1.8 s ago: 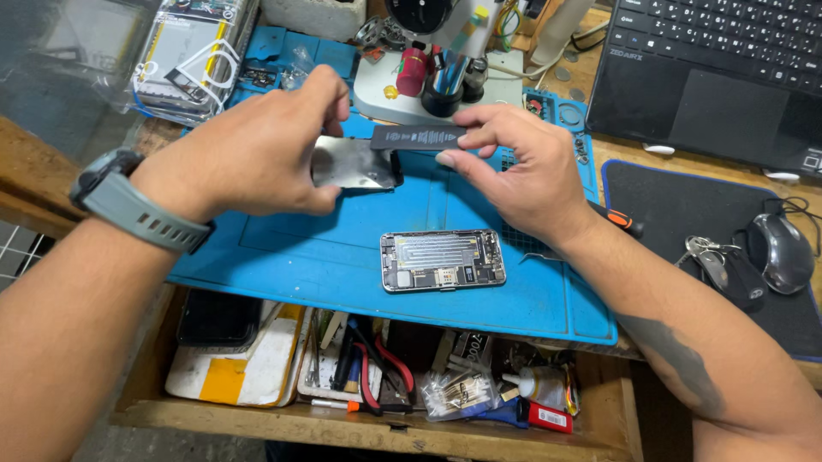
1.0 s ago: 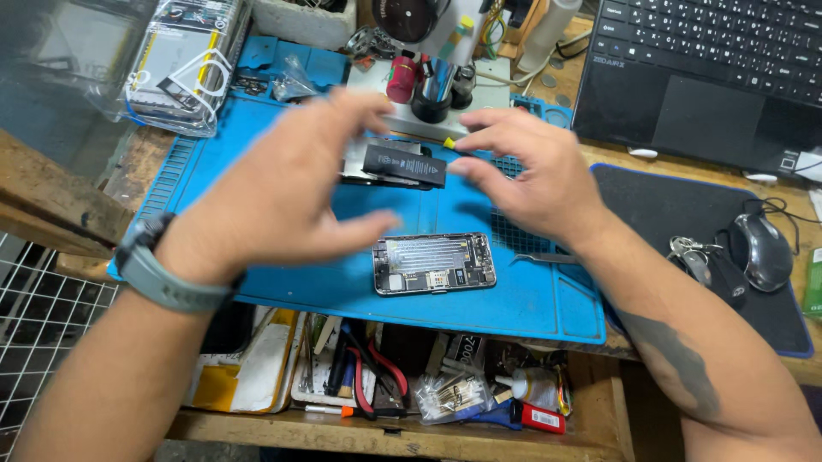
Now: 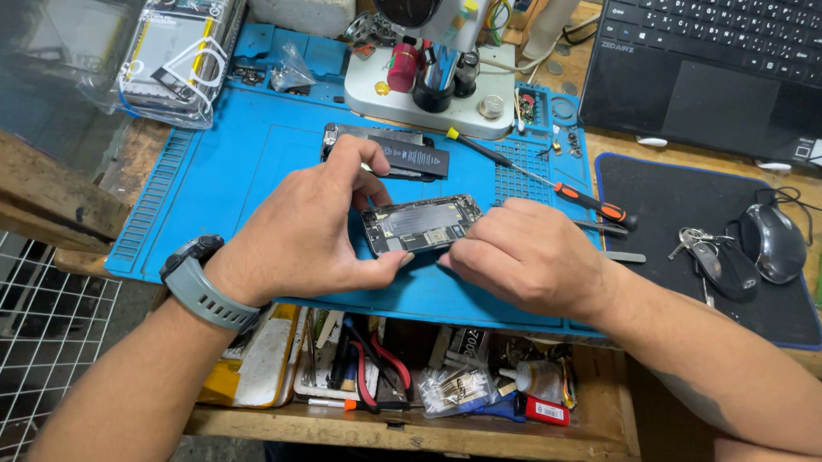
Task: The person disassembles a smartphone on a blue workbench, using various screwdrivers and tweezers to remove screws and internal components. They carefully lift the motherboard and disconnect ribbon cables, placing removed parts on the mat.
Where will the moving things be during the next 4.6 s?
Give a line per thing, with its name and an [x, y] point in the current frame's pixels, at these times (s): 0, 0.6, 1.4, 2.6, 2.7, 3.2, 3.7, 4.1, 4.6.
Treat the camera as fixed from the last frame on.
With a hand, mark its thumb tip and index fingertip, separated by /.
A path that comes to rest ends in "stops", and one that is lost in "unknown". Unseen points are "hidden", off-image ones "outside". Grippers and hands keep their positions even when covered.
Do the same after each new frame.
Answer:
opened smartphone body: [423, 226] [421, 221] [416, 212] [412, 211] [411, 212] [412, 210] [415, 198] stops
small SIM card tray: hidden hidden [436, 255] [446, 243] [446, 243] [446, 243] [446, 243] [450, 241] [453, 221]
left hand: [399, 260]/[378, 165] [403, 255]/[374, 167] [394, 246]/[368, 168] [387, 247]/[368, 181] [387, 249]/[368, 181] [382, 244]/[365, 180] [382, 234]/[374, 172] stops
right hand: [448, 269]/[462, 255] [446, 258]/[453, 245] [440, 269]/[450, 260] [467, 241]/[468, 231] [467, 254]/[460, 241] [490, 228]/[488, 218] [535, 178]/[546, 168] [459, 257]/[457, 239] [464, 267]/[467, 252]

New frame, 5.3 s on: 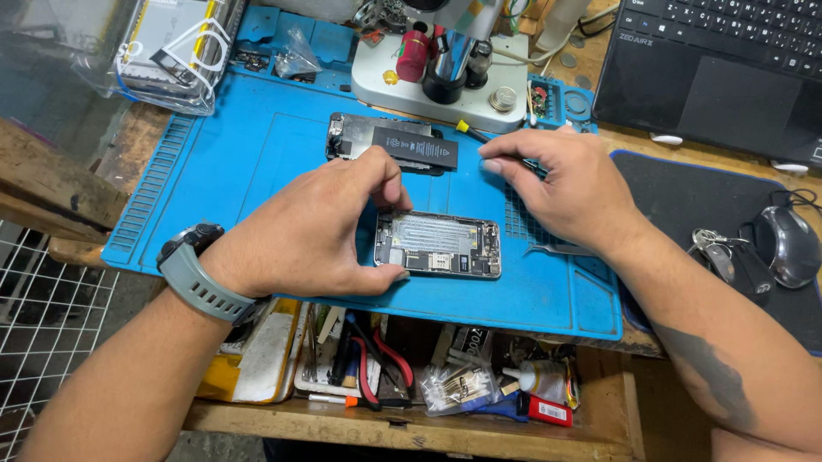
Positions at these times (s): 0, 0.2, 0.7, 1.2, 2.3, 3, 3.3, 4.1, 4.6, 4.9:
opened smartphone body: [438, 245] [443, 251] [441, 251] [419, 244] [424, 246] [424, 243] [421, 245] stops
yellow-capped black screwdriver: [485, 139] [500, 149] [511, 128] [572, 138] [542, 223] [543, 213] [481, 268] [459, 274] [459, 276] [469, 266]
left hand: [399, 272]/[391, 199] [403, 280]/[395, 204] [403, 286]/[411, 197] [406, 288]/[406, 210] stops
right hand: [493, 166]/[490, 150] [510, 149]/[505, 135] [514, 145]/[505, 112] [538, 179]/[587, 99] [515, 254]/[567, 213] [519, 235]/[526, 204] [483, 268]/[465, 246] [486, 270]/[465, 245] [484, 270]/[464, 244] [488, 265]/[468, 239]

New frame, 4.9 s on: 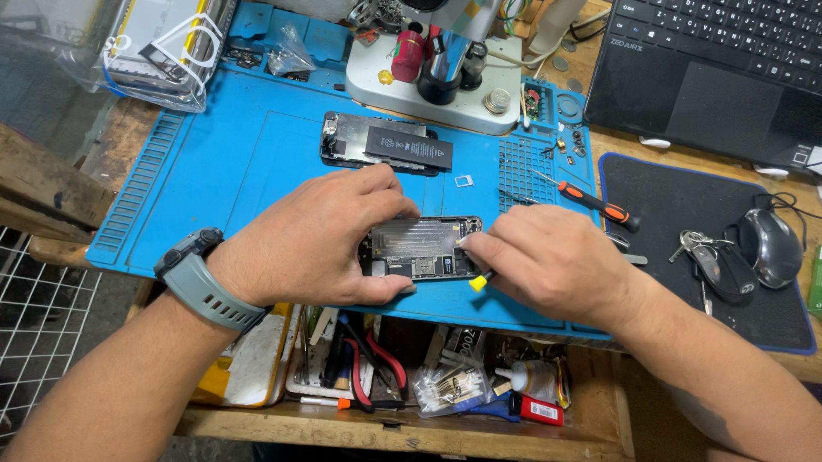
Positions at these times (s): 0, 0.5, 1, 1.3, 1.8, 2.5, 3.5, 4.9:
yellow-capped black screwdriver: [485, 277] [486, 287] [476, 288] [481, 283] [478, 291] [488, 283] [508, 233] [520, 264]
right hand: [490, 268]/[471, 241] [476, 270]/[467, 248] [489, 275]/[465, 248] [487, 269]/[467, 246] [490, 275]/[466, 247] [480, 265]/[469, 246] [466, 250]/[490, 208] [521, 275]/[546, 251]

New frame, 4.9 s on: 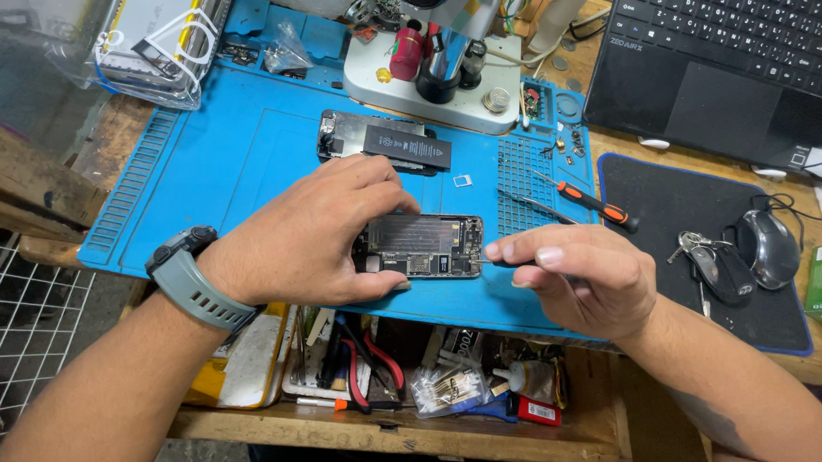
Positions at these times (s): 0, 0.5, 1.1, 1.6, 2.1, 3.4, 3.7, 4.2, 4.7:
yellow-capped black screwdriver: [520, 262] [531, 248] [519, 239] [515, 234] [513, 220] [553, 152] stops
orange and black screwdriver: [588, 201] [588, 201] [588, 201] [588, 201] [588, 201] [592, 162] [580, 191] [541, 229] [531, 218]
right hand: [521, 273]/[546, 249] [543, 259]/[580, 232] [515, 250]/[545, 221] [506, 247]/[534, 216] [515, 232]/[530, 173] [599, 176]/[618, 149] [557, 210]/[575, 181] [521, 246]/[576, 183] [516, 240]/[562, 178]

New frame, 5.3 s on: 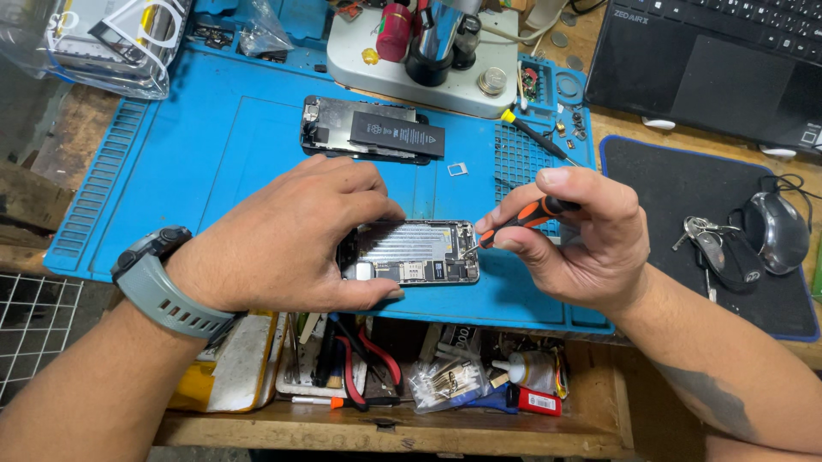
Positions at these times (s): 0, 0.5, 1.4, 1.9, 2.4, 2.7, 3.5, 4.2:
opened smartphone body: [412, 253] [413, 253] [409, 251] [410, 250] [410, 250] [410, 251] [406, 224] [460, 193]
orange and black screwdriver: [520, 219] [517, 222] [502, 212] [505, 212] [501, 222] [495, 225] [617, 132] [527, 191]
left hand: [390, 292]/[392, 221] [392, 292]/[395, 221] [387, 289]/[392, 221] [390, 287]/[394, 219] [390, 288]/[393, 219] [389, 289]/[394, 221] [383, 210]/[375, 206] [434, 252]/[402, 170]
right hand: [505, 239]/[552, 181] [505, 242]/[534, 192] [498, 231]/[507, 182] [496, 230]/[508, 187] [486, 243]/[504, 194] [491, 240]/[497, 198] [615, 132]/[713, 40] [488, 208]/[466, 174]

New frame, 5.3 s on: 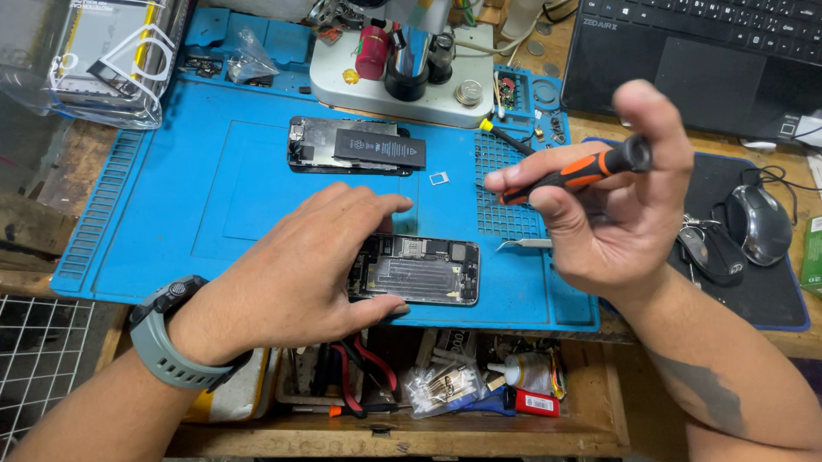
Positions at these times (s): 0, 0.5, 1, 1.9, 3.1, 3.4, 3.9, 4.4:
orange and black screwdriver: [565, 176] [563, 179] [513, 197] [488, 210] [470, 228] stops
left hand: [398, 309]/[405, 205] [396, 308]/[400, 234] [396, 310]/[398, 236] [395, 309]/[395, 239] [393, 309]/[394, 238] [394, 307]/[394, 238] [395, 307]/[395, 238] [399, 305]/[399, 224]
right hand: [541, 195]/[621, 104] [534, 202]/[604, 127] [492, 221]/[544, 153] [466, 237]/[500, 179] [460, 248]/[470, 213] [462, 251]/[470, 198] [464, 245]/[472, 208] [455, 252]/[474, 191]

